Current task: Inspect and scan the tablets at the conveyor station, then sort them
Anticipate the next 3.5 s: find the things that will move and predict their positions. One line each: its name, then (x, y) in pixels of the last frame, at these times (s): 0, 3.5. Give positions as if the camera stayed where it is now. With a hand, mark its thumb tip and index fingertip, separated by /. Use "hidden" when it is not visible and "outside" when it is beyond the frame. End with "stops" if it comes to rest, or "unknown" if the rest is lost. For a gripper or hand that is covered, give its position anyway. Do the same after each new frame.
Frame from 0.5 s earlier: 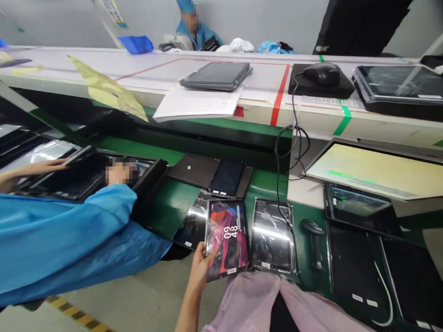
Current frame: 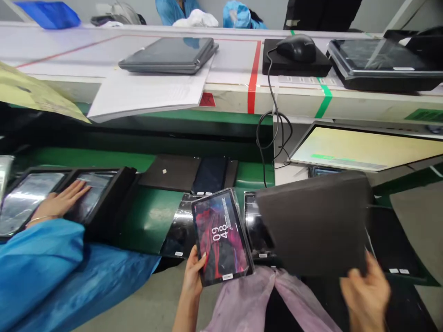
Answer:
tablet with lit lock screen: (221, 236) (220, 247)
left hand: (209, 255)/(202, 246) (218, 257)/(213, 256)

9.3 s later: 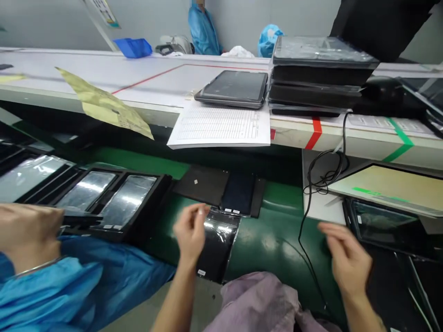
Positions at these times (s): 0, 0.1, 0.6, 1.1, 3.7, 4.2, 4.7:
dark bagged tablet with two labels: (239, 191) (239, 191) (242, 190) (251, 201) hidden hidden outside
long black foam sheet with sticker: (216, 188) (216, 188) (216, 188) (228, 195) outside outside outside
left hand: (205, 208)/(206, 206) (220, 217)/(221, 219) (234, 200)/(236, 201) (246, 213)/(242, 215) unknown
right hand: (318, 246)/(313, 246) (304, 266)/(299, 267) (312, 289)/(307, 289) (292, 260)/(289, 251) outside unknown

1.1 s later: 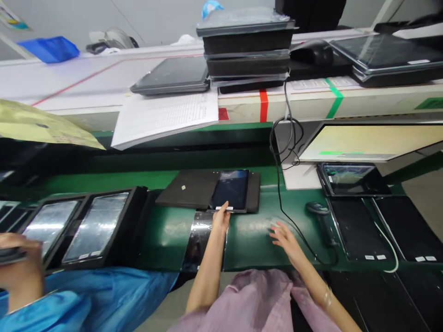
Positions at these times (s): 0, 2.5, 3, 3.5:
dark bagged tablet with two labels: (230, 189) hidden hidden outside
long black foam sheet with sticker: (208, 190) (342, 305) (385, 307) (420, 309)
right hand: (277, 230)/(276, 224) outside/(367, 308) unknown

